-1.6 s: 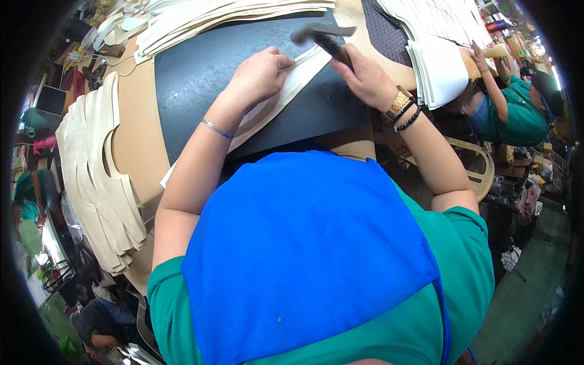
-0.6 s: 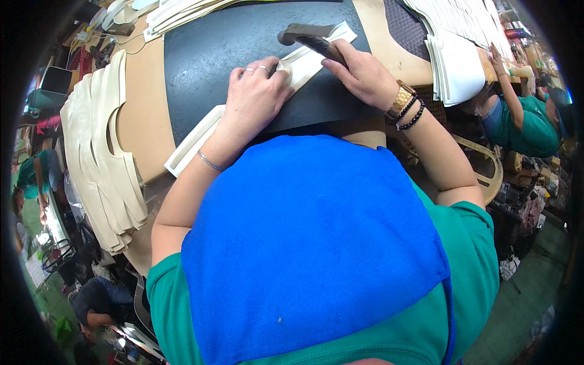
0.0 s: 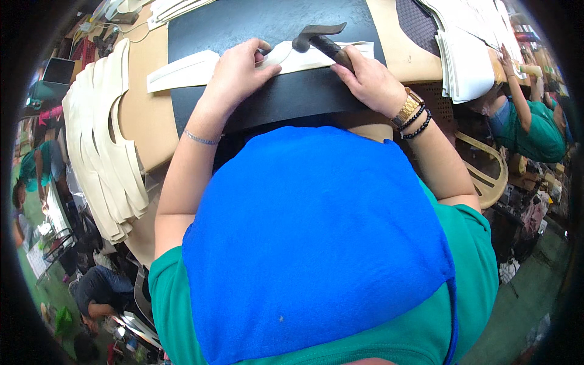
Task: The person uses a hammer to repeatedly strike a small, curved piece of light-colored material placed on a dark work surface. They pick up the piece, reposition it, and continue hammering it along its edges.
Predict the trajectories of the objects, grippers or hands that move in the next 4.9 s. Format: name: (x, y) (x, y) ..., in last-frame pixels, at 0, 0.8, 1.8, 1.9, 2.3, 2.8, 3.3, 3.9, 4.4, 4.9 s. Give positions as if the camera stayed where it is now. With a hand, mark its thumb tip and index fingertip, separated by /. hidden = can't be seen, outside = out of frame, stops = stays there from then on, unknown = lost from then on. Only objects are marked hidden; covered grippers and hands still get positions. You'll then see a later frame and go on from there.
claw hammer with dark handle: (332, 50) (325, 44) (314, 42) (312, 39) (308, 45) (299, 44) (319, 48) (314, 51) (336, 49) (333, 54)
curved cream leather piece: (278, 64) (291, 64) (281, 68) (281, 68) (277, 71) (269, 73) (293, 69) (287, 74) (302, 67) (299, 72)
left hand: (277, 65)/(266, 49) (285, 56)/(280, 52) (274, 63)/(271, 59) (273, 66)/(268, 60) (268, 71)/(265, 65) (266, 79)/(261, 69) (284, 72)/(280, 65) (273, 86)/(269, 77) (297, 76)/(289, 67) (296, 80)/(286, 73)
right hand: (335, 66)/(345, 60) (325, 60)/(337, 50) (321, 56)/(331, 44) (319, 54)/(328, 41) (316, 59)/(323, 44) (310, 57)/(319, 43) (329, 59)/(338, 47) (322, 69)/(330, 53) (338, 70)/(350, 59) (336, 76)/(347, 62)

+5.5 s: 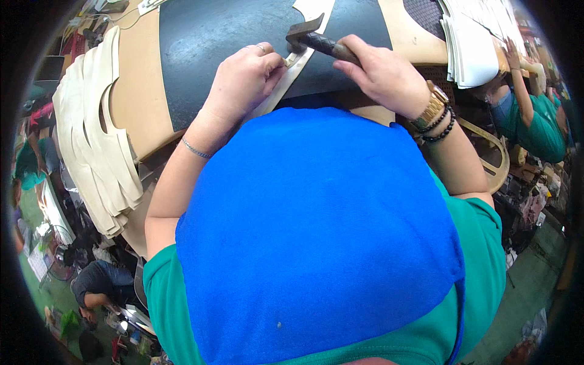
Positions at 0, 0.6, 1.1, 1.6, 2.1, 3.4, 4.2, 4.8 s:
claw hammer with dark handle: (327, 47) (325, 54) (325, 57) (318, 64) (306, 57) (290, 30) (276, 39) (253, 61)
curved cream leather piece: (294, 68) (292, 70) (289, 76) (284, 80) (286, 75) (280, 51) (269, 58) (261, 62)
left hand: (282, 69)/(279, 63) (274, 71)/(271, 66) (264, 72)/(263, 66) (258, 79)/(264, 70) (256, 95)/(247, 87) (242, 63)/(244, 54) (226, 83)/(230, 66) (211, 105)/(214, 92)
right hand: (335, 63)/(345, 49) (334, 72)/(344, 61) (336, 77)/(345, 65) (325, 78)/(335, 66) (310, 76)/(312, 57) (296, 40)/(307, 32) (280, 58)/(291, 44) (261, 78)/(268, 60)

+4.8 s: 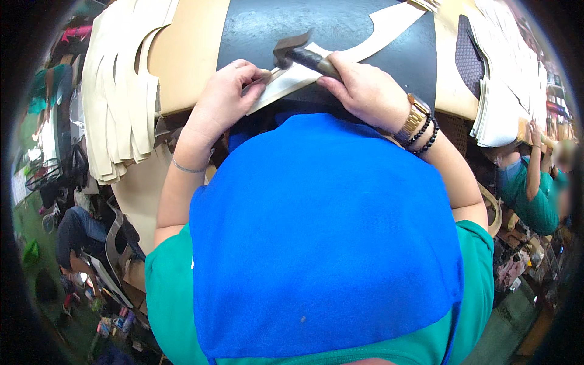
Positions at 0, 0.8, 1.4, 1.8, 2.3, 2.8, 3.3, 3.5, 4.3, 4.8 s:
claw hammer with dark handle: (312, 60) (446, 54) (489, 86) (489, 86) (489, 86) (489, 86) (459, 83) (457, 82) (458, 78) (437, 56)
curved cream leather piece: (319, 64) (323, 49) (268, 3) (275, 42) (268, 38) (75, 57) (138, 59) hidden hidden hidden
curved cream leather piece: hidden hidden hidden hidden hidden hidden hidden hidden (348, 29) (359, 56)
left hand: (258, 85)/(265, 75) (250, 71)/(243, 53) (282, 15)/outside (304, 42)/(294, 19) (281, 29)/(278, 11) (73, 47)/(81, 27) (153, 33)/(133, 27) outside (320, 31)/(320, 28) (379, 39)/(373, 25)
right hand: (320, 79)/(330, 65) (440, 66)/(450, 58) (510, 332)/(521, 324) (505, 337)/(521, 326) (478, 307)/(527, 281) (498, 211)/(534, 134) (457, 97)/(467, 94) (455, 93)/(465, 93) (454, 92)/(462, 91) (442, 78)/(449, 76)

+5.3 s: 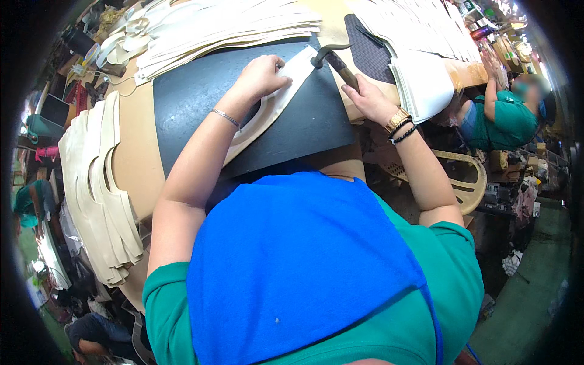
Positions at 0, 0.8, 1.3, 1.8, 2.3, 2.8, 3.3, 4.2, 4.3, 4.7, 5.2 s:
claw hammer with dark handle: (340, 68) (337, 70) (333, 70) (320, 63) (313, 67) (302, 78) (301, 82) (312, 90) (309, 88) (297, 90) (296, 100)
curved cream leather piece: (270, 110) (277, 106) (274, 113) (273, 114) (273, 120) (271, 122) (274, 114) (275, 112) (275, 112) (274, 114) (268, 118)
left hand: (291, 80)/(281, 69) (296, 68)/(291, 58) (291, 68)/(288, 65) (283, 76)/(283, 74) (272, 88)/(277, 78) (267, 97)/(267, 91) (273, 126)/(267, 111) (270, 107)/(265, 102) (270, 108)/(267, 105) (268, 113)/(263, 112) (262, 119)/(256, 117)
right hand: (343, 87)/(351, 85) (338, 86)/(349, 86) (335, 87)/(345, 88) (324, 77)/(337, 75) (318, 78)/(327, 75) (313, 88)/(322, 84) (310, 98)/(320, 94) (317, 108)/(328, 105) (316, 107)/(326, 101) (308, 106)/(319, 97) (307, 114)/(318, 106)

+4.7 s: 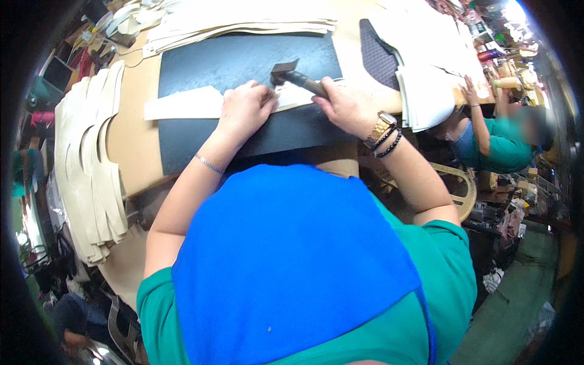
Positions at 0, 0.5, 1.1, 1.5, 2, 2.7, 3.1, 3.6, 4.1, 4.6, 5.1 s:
claw hammer with dark handle: (306, 83) (303, 92) (296, 91) (310, 85) (299, 94) (313, 88) (315, 93) (318, 91) (364, 71) (371, 84) (371, 84)
curved cream leather piece: (279, 103) (273, 107) (264, 110) (274, 103) (268, 108) (283, 100) (282, 104) (281, 109) (283, 100) (275, 95) (260, 99)
left hand: (273, 101)/(269, 100) (267, 107)/(261, 104) (257, 111)/(254, 106) (271, 105)/(265, 104) (261, 113)/(260, 112) (276, 105)/(273, 102) (281, 110)/(276, 106) (278, 111)/(274, 107) (269, 112)/(266, 105) (256, 113)/(257, 105) (243, 119)/(241, 112)
right hand: (314, 99)/(326, 92) (313, 106)/(324, 101) (310, 105)/(318, 94) (318, 102)/(329, 96) (307, 109)/(318, 99) (318, 105)/(328, 98) (323, 108)/(333, 102) (326, 109)/(335, 101) (363, 85)/(371, 76) (410, 78)/(422, 78) (419, 75)/(433, 77)

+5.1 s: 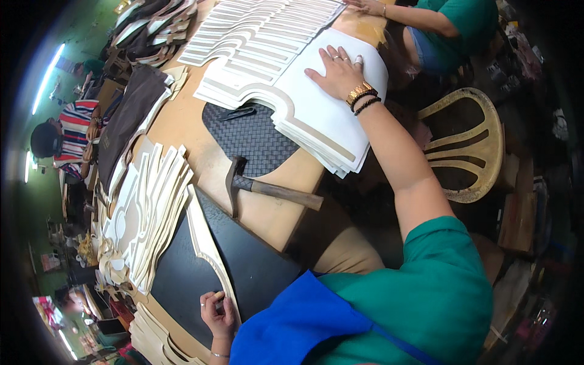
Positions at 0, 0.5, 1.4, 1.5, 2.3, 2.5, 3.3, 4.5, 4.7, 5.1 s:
claw hammer with dark handle: (266, 189) (266, 189) (266, 189) (266, 189) (266, 189) (266, 189) (252, 185) (236, 279) (236, 288) (245, 282)
curved cream leather piece: (222, 274) (223, 272) (227, 271) (227, 271) (227, 271) (227, 271) (227, 271) (240, 285) stops
left hand: (227, 298)/(221, 295) (226, 296)/(223, 294) (313, 299)/(313, 269) (316, 299)/(317, 270) (337, 309)/(338, 288) (340, 304)/(344, 280) (222, 294)/(212, 285) (235, 292)/(233, 287) (236, 292)/(232, 288) (231, 296)/(229, 289)

